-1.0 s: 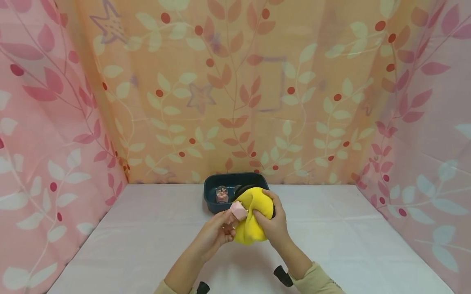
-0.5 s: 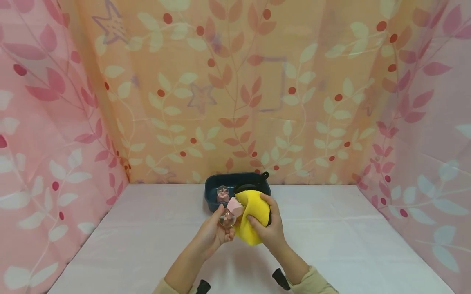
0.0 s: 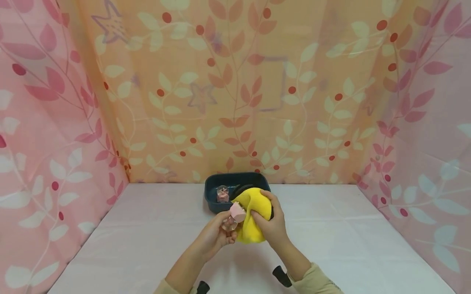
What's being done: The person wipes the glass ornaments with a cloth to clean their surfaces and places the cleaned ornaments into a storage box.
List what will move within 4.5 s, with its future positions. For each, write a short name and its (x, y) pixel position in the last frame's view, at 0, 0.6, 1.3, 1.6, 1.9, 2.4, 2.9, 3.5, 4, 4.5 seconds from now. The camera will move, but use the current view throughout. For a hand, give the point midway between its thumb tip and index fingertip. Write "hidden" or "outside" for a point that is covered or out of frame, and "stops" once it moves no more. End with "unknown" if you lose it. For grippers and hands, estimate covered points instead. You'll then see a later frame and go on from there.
glass globe ornament with pink base: (233, 218) (239, 224) (237, 217) (240, 219) (239, 216) (241, 205) (249, 196) (257, 189) stops
yellow cloth with black trim: (252, 214) (251, 221) (251, 221) (256, 225) (255, 219) (267, 216) (292, 224) (301, 233) stops
left hand: (230, 218) (238, 221) (235, 210) (238, 213) (238, 209) (238, 200) (249, 187) (257, 187) (259, 189) (258, 192)
right hand: (255, 203) (250, 206) (252, 204) (256, 205) (258, 201) (274, 202) (300, 209) (309, 218) stops

